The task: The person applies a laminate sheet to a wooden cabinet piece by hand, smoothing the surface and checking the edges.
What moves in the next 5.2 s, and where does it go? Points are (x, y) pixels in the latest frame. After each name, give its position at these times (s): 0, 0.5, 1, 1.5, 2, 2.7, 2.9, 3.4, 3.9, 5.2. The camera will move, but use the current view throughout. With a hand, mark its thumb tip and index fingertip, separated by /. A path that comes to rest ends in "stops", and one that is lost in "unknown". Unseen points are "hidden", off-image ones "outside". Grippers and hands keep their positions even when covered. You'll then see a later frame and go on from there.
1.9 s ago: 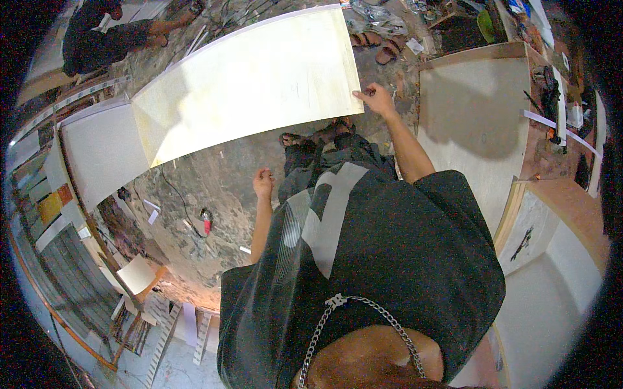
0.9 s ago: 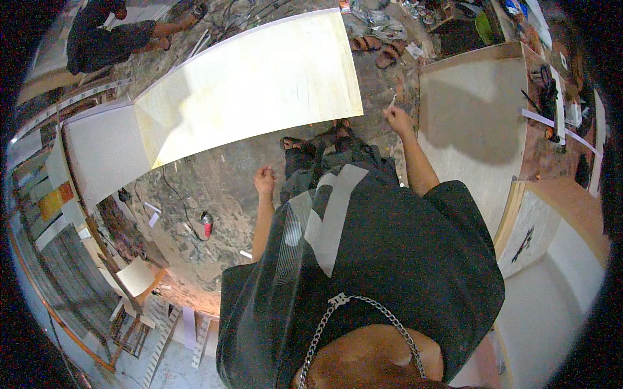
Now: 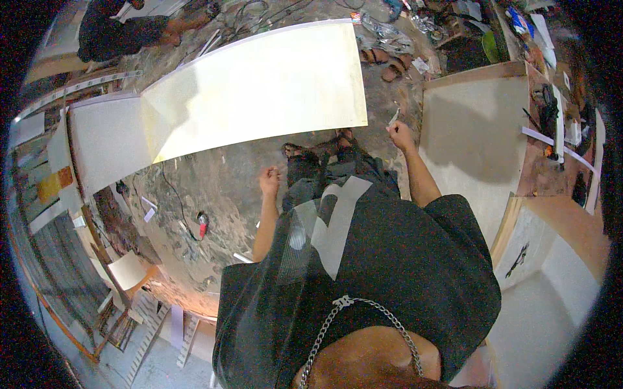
left hand: (276, 167)/(276, 167) (279, 174)/(279, 175) (278, 167)/(278, 170) (280, 167)/(286, 174) (288, 165)/(286, 166) (284, 166)/(283, 167) (282, 167)/(281, 169) (280, 170)/(279, 172) (283, 166)/(282, 170) (278, 186)/(278, 190)
right hand: (387, 126)/(391, 130) (388, 150)/(393, 155) (385, 137)/(390, 146) (388, 149)/(392, 151) (389, 147)/(392, 141) (363, 104)/(375, 100) (362, 102)/(373, 97) (375, 112)/(377, 118) (389, 146)/(392, 151) (324, 70)/(326, 50)

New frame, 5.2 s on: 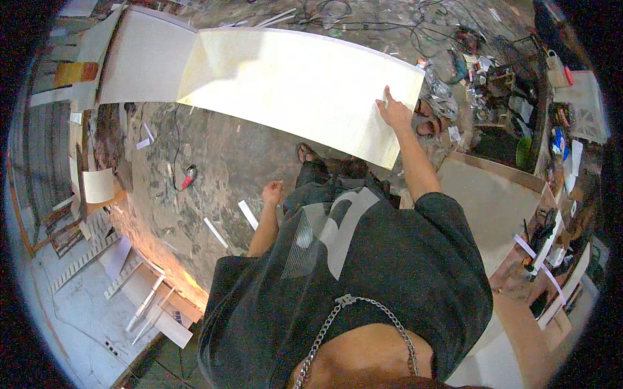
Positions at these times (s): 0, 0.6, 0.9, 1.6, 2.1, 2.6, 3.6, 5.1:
left hand: (283, 182)/(281, 185) (288, 167)/(286, 169) (285, 171)/(284, 175) (286, 167)/(284, 169) (291, 167)/(287, 170) (293, 172)/(290, 175) (290, 169)/(289, 170) (289, 162)/(285, 161)
right hand: (378, 103)/(389, 87) (392, 105)/(403, 92) (389, 106)/(400, 91) (401, 168)/(403, 176) (408, 161)/(413, 139) (408, 157)/(405, 128) (399, 158)/(402, 129) (388, 171)/(385, 147)

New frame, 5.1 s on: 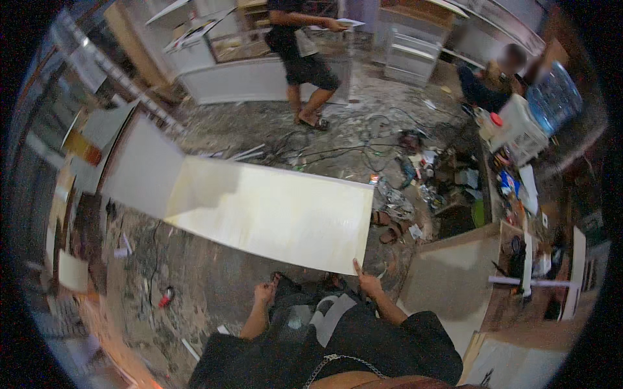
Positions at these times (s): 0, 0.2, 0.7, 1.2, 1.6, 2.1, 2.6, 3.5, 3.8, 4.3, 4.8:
left hand: (274, 284)/(270, 284) (281, 284)/(278, 287) (279, 283)/(275, 286) (265, 288)/(270, 296) (233, 305)/(241, 312) (212, 327)/(215, 328) (154, 302)/(151, 303) (113, 293)/(111, 295) (105, 298)/(105, 304) (99, 311)/(100, 315) (93, 322)/(96, 322)
right hand: (363, 279)/(356, 260) (367, 282)/(362, 264) (366, 277)/(360, 258) (360, 279)/(365, 264) (299, 272)/(302, 263) (234, 260)/(239, 259) (180, 238)/(186, 236) (120, 237)/(123, 236) (95, 246)/(97, 246) (62, 285)/(61, 284) (54, 285)/(53, 281)

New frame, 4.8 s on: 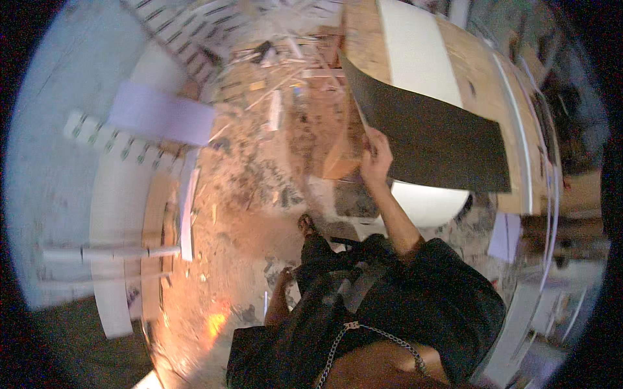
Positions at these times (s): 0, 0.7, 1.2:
dark woodgrain laminate sheet with white back: (428, 136) (456, 124) (447, 126)
left hand: (290, 269)/(292, 268) (311, 174)/(310, 165) (408, 98)/(402, 82)
right hand: (361, 142)/(373, 129) (520, 192)/(512, 182) (513, 192)/(507, 183)

